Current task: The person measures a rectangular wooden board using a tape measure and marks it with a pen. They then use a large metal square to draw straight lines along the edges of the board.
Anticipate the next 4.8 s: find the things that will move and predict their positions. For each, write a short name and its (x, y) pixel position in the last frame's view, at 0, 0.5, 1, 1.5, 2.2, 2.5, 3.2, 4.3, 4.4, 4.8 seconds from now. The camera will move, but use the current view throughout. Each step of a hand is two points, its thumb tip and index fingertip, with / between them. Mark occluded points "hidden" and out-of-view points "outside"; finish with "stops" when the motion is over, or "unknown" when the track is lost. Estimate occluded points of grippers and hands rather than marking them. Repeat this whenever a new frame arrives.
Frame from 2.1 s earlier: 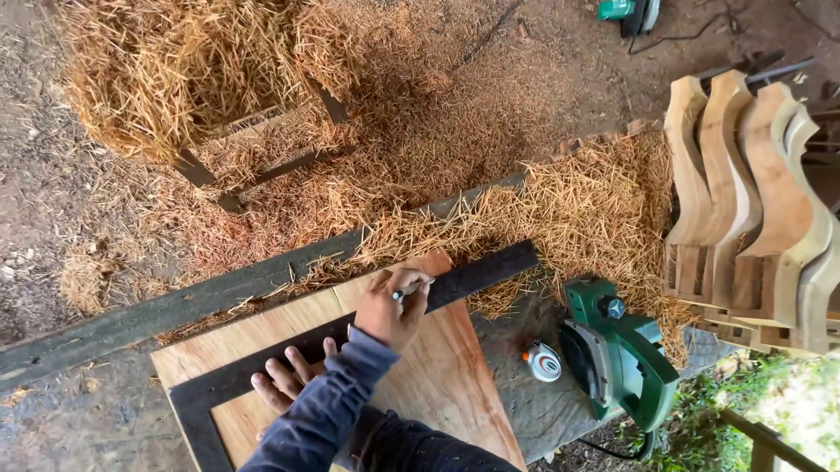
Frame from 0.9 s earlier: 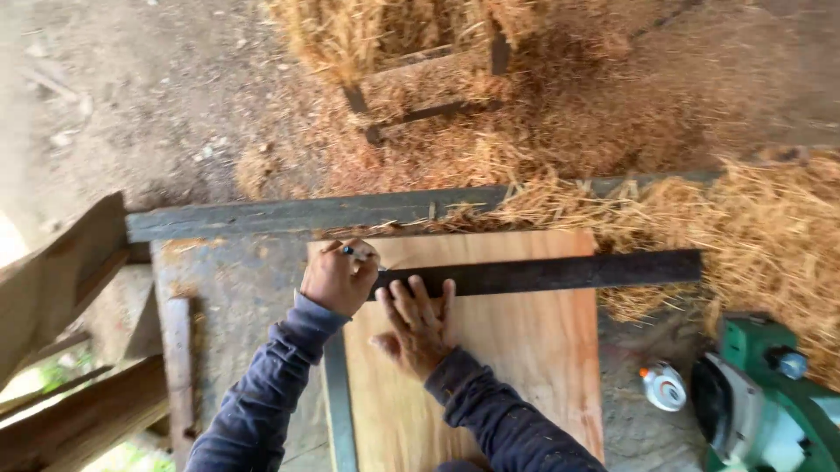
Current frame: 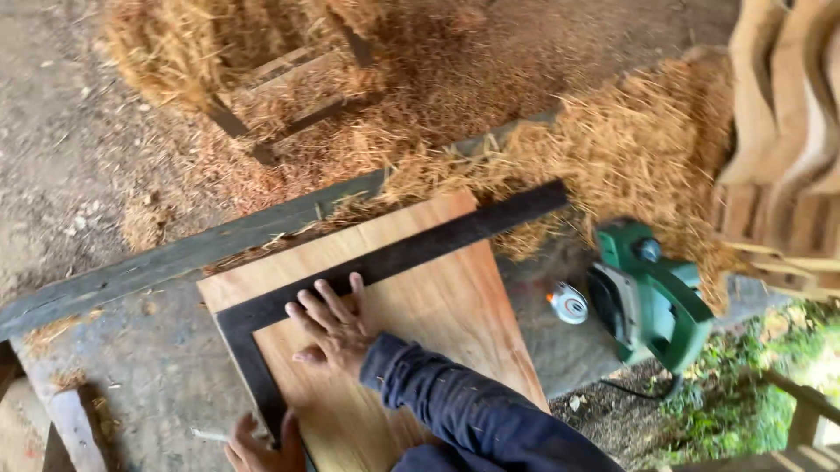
large dark metal square: (367, 267) (359, 273) (305, 380) (121, 455) (109, 452) stops
pen: (210, 435) (237, 443) outside outside outside outside outside outside outside outside
silver tape measure with yellow tape: (568, 304) (568, 304) (568, 304) (568, 304) (568, 304) (568, 304) (537, 362) (587, 402) (594, 389) (584, 389)
left hand: (291, 408)/(249, 415) (286, 418)/(268, 423) outside outside outside outside outside outside outside outside/(338, 470)
right hand: (296, 356)/(294, 305) (407, 385)/(408, 344) (545, 385)/(566, 361) (540, 367)/(563, 340) (556, 334)/(564, 326) (582, 318)/(600, 299) (541, 351)/(518, 316) (583, 364)/(575, 353) (591, 351)/(589, 341) (581, 353)/(583, 343)

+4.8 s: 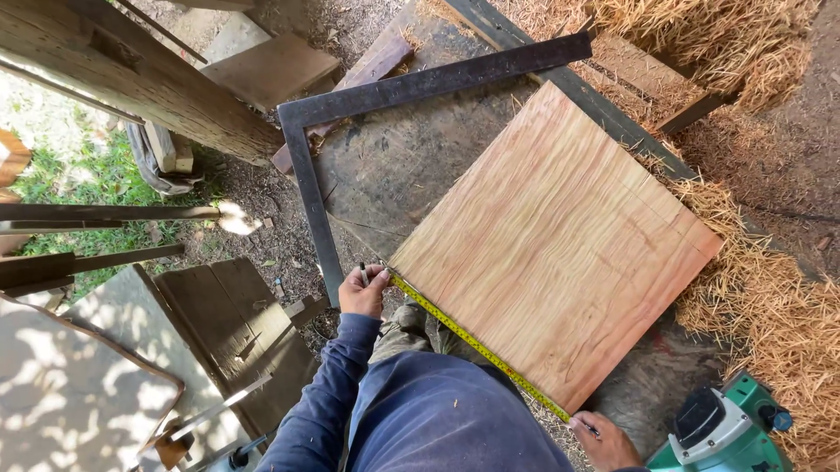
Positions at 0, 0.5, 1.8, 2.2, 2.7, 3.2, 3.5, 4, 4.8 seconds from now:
pen: (364, 274) (366, 274) (470, 325) (517, 390) (520, 390) (520, 390) (523, 391) (524, 349) (475, 177)
silver tape measure with yellow tape: (587, 427) (582, 433) (568, 429) (572, 434) (570, 430) (569, 429) (566, 429) (567, 423) (686, 308)
left hand: (385, 273)/(382, 269) (387, 273)/(385, 271) (462, 313)/(474, 322) (531, 396)/(535, 392) (528, 398)/(533, 399) (527, 399)/(535, 401) (531, 399)/(539, 400) (539, 352)/(546, 347) (493, 198)/(489, 177)
right hand: (575, 423)/(576, 423) (571, 428)/(572, 428) (550, 423)/(547, 425) (553, 425)/(549, 429) (550, 422)/(545, 427) (548, 422)/(543, 426) (546, 422)/(541, 426) (548, 417)/(543, 419) (660, 305)/(656, 305)

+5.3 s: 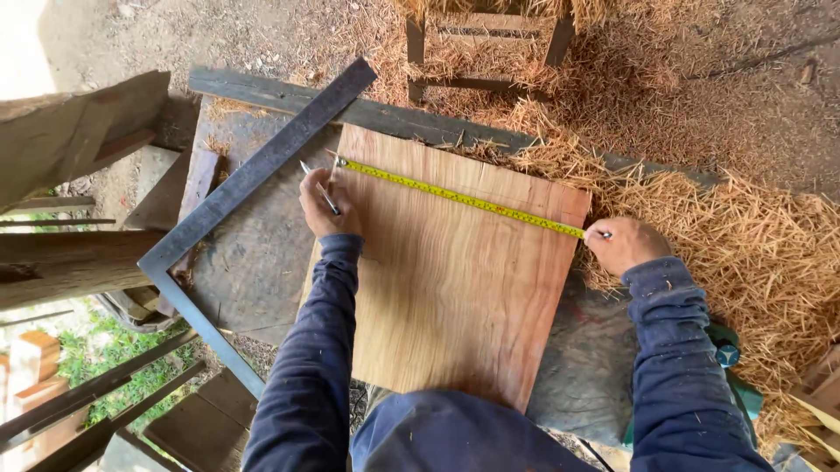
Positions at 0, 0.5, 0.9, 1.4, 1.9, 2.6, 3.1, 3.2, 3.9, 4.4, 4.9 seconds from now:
large dark metal square: (245, 180) (245, 180) (245, 180) (245, 180) (245, 180) (245, 180) (245, 180) (245, 180) (245, 180) (245, 180) (219, 155)
pen: (322, 190) (382, 209) (380, 202) (384, 202) (411, 206) (497, 216) (501, 221) (501, 222) (485, 217) (284, 258) (93, 280)
silver tape measure with yellow tape: (598, 235) (598, 243) (604, 243) (598, 241) (587, 234) (595, 236) (594, 236) (594, 238) (585, 243) (605, 346) (604, 386)
left hand: (333, 188)/(323, 171) (391, 216)/(388, 197) (388, 213)/(387, 194) (389, 232)/(392, 200) (425, 212)/(418, 190) (512, 223)/(514, 223) (513, 226)/(517, 227) (514, 227)/(517, 227) (509, 210)/(513, 202) (308, 250)/(291, 240) (174, 259)/(111, 262)
right hand: (590, 234)/(587, 237) (595, 246)/(597, 247) (602, 251)/(604, 250) (593, 245)/(593, 243) (569, 244)/(569, 249) (567, 243)/(563, 247) (566, 243)/(561, 247) (565, 243)/(561, 247) (558, 250)/(559, 253) (571, 333)/(576, 333) (566, 355)/(599, 346)

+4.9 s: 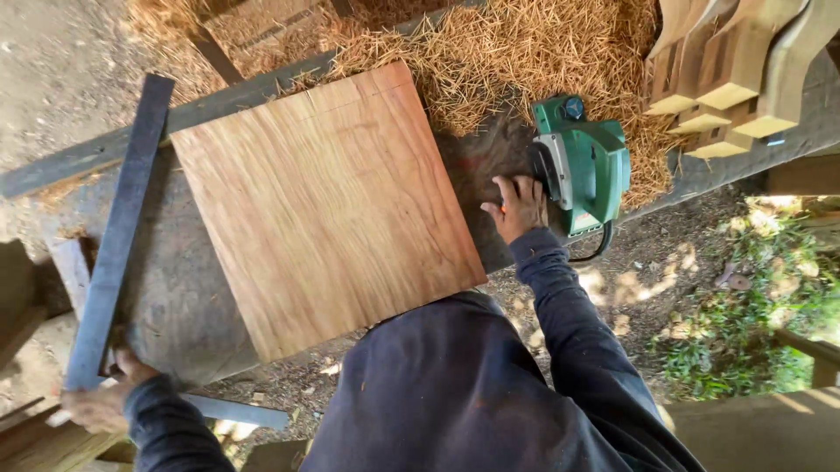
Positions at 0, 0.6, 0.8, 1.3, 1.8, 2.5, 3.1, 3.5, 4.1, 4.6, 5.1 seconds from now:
large dark metal square: (115, 249) (74, 270) (14, 237) (341, 183) (378, 188) (373, 169) (373, 169) (389, 173) (399, 182) (400, 180) (385, 167)
pen: (63, 414) (87, 459) outside (295, 368) (321, 336) (328, 323) (330, 327) (291, 341) (235, 363) (237, 360) (226, 365)
silver tape measure with yellow tape: (491, 191) (504, 218) stops
left hand: (131, 357)/(72, 391) (153, 399)/(140, 414) (112, 427)/(103, 439) (324, 354)/(308, 354) (357, 355)/(341, 339) (358, 331)/(343, 311) (358, 334)/(344, 312) (288, 348)/(269, 334) (256, 355)/(247, 342) (251, 354)/(247, 340) (247, 369)/(242, 357)
right hand: (484, 205)/(497, 179) (488, 238)/(504, 216) (474, 257)/(482, 241) (433, 327)/(415, 308) (428, 313)/(427, 320) (378, 333)/(370, 305) (373, 327)/(370, 300) (387, 315)/(379, 292) (388, 316)/(384, 293) (386, 315)/(384, 291) (383, 329)/(376, 300)

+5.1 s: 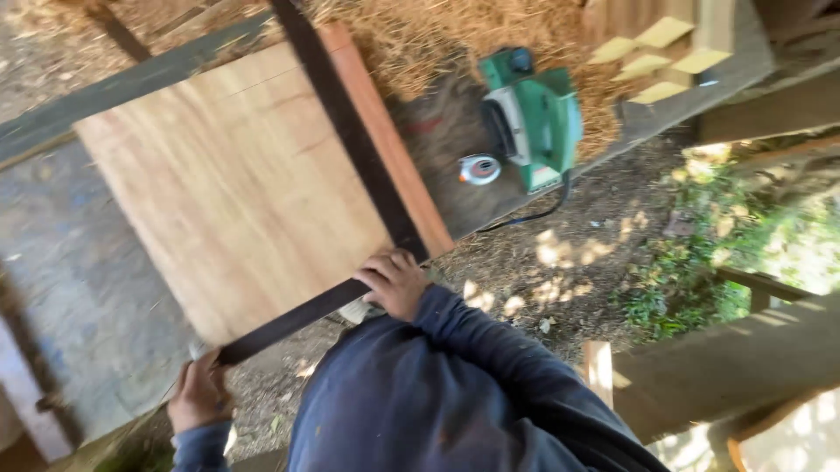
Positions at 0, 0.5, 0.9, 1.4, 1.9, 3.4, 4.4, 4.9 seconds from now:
large dark metal square: (354, 138) (354, 140) (354, 143) (364, 153) (363, 157) (336, 151) (305, 138) (302, 137)
pen: (198, 361) (208, 379) (202, 376) (203, 353) (202, 359) (157, 353) (395, 269) (401, 274)
left hand: (223, 364)/(216, 350) (219, 373)/(216, 357) (215, 367)/(212, 351) (221, 356)/(215, 341) (213, 361)/(210, 342) (186, 333)/(180, 324) (407, 277)/(404, 272) (409, 278)/(407, 274)
right hand: (367, 304)/(357, 272) (365, 305)/(359, 277) (362, 304)/(356, 276) (359, 298)/(356, 272) (356, 299)/(355, 273) (347, 311)/(345, 294) (341, 308)/(339, 291) (343, 298)/(341, 284)

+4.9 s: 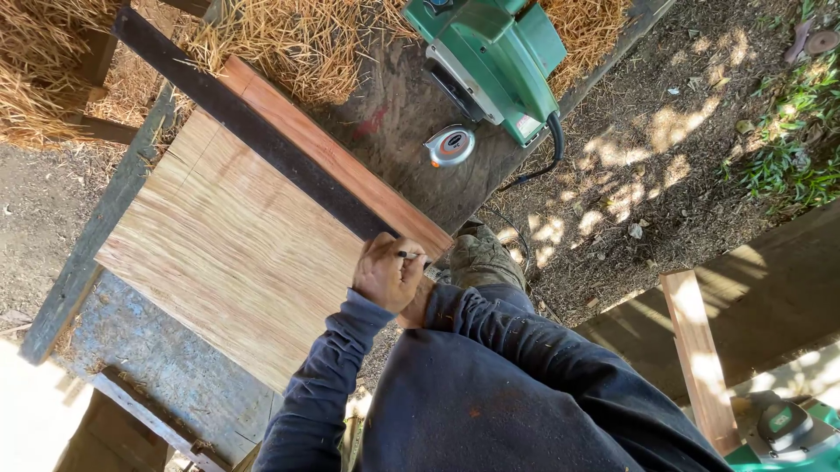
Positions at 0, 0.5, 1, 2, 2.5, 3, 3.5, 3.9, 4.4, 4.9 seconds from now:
large dark metal square: (278, 151) (287, 142) (281, 137) (299, 143) (289, 137) (302, 137) (282, 178) (196, 265) (149, 300) (141, 310)
pen: (411, 256) (378, 213) (318, 164) (237, 96) (362, 211) (357, 271) (322, 359) (245, 412) (199, 440) (312, 356)
left hand: (421, 257)/(417, 253) (387, 215)/(383, 211) (328, 165)/(323, 163) (247, 95)/(243, 95) (373, 196)/(368, 193) (361, 270)/(353, 258) (342, 351)/(313, 366) (268, 395)/(240, 411) (223, 431)/(183, 436) (314, 347)/(298, 353)
right hand: (382, 286)/(376, 273) (385, 304)/(369, 286) (385, 304)/(375, 292) (383, 300)/(374, 285) (383, 303)/(373, 284) (387, 290)/(381, 279) (379, 330)/(348, 314) (371, 338)/(358, 320) (473, 268)/(474, 251) (392, 159)/(407, 128)

